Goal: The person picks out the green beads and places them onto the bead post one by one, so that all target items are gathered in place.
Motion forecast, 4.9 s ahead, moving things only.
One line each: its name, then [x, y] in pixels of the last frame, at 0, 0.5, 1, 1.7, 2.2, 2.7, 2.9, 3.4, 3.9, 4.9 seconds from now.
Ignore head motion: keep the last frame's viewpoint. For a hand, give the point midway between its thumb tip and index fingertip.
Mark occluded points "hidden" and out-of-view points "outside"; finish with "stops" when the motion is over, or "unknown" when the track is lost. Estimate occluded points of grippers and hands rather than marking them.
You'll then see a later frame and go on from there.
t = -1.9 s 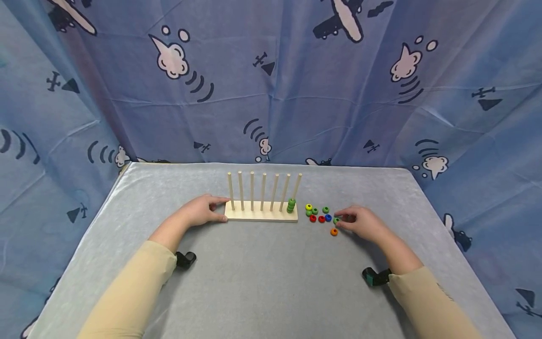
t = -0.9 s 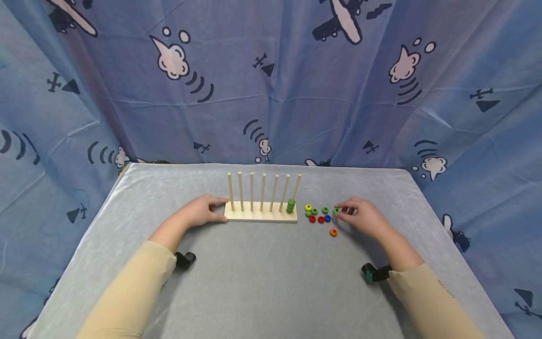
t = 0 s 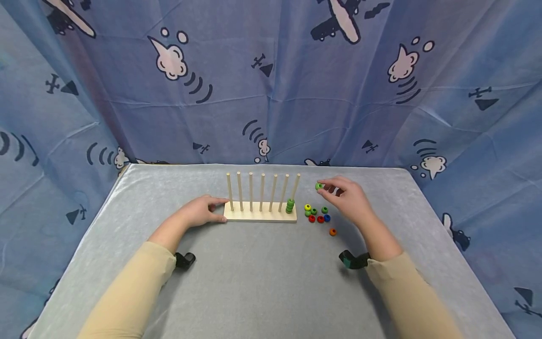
green bead: [318, 186] [308, 175] [302, 173] [297, 176] [294, 188] [292, 196] stops
right hand: [326, 187] [316, 176] [311, 173] [305, 177] [302, 189] [300, 198] [299, 199] [301, 198] [317, 196] [335, 208]

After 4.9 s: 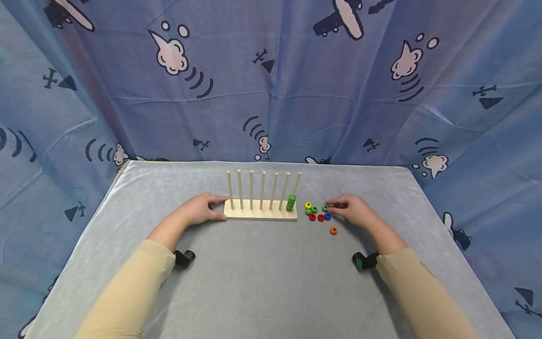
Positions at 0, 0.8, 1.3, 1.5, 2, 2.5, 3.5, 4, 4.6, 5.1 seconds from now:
green bead: [325, 208] [325, 207] [326, 198] [324, 195] [318, 182] [310, 172] [299, 174] [297, 180] [295, 189] [294, 192]
right hand: [336, 207] [333, 207] [334, 199] [333, 195] [326, 183] [318, 174] [308, 176] [306, 182] [305, 190] [303, 195]

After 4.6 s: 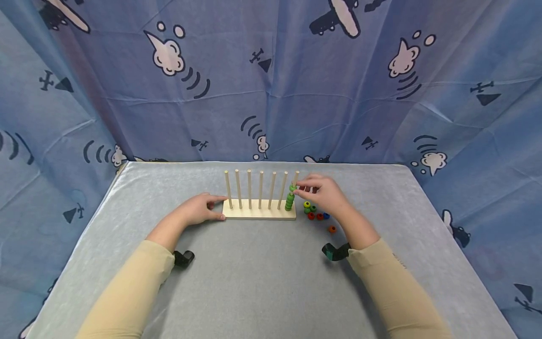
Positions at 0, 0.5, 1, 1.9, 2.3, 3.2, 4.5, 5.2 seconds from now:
green bead: [313, 209] [313, 209] [313, 209] [313, 209] [313, 209] [314, 204] [313, 181] [306, 171]
right hand: [303, 189] [301, 194] [303, 192] [324, 204] [322, 208] [323, 204] [322, 183] [315, 172]

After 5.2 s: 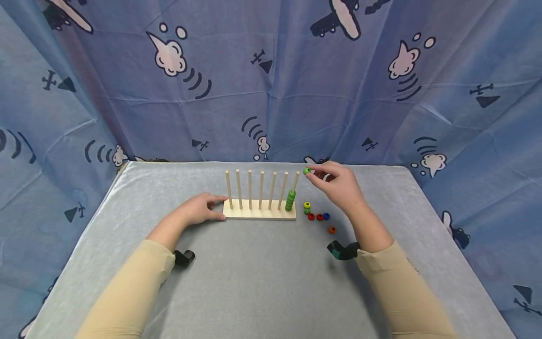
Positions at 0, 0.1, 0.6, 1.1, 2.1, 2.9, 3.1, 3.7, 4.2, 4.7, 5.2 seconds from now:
green bead: [307, 171] [305, 170] [300, 170] [297, 172] [293, 188] stops
right hand: [315, 172] [314, 172] [309, 171] [306, 173] [301, 191] [315, 196] [318, 199] [319, 210] [314, 211] [314, 212] [315, 207]

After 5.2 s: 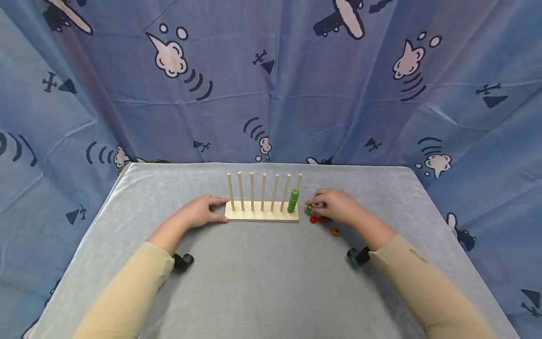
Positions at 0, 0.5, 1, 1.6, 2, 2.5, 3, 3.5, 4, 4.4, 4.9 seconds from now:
green bead: [309, 208] [312, 200] [313, 184] [303, 176] [299, 175] [299, 173] [300, 176] [298, 185] stops
right hand: [317, 208] [319, 201] [320, 185] [311, 176] [307, 175] [308, 172] [309, 177] [307, 186] [306, 189] [310, 191] [332, 204]

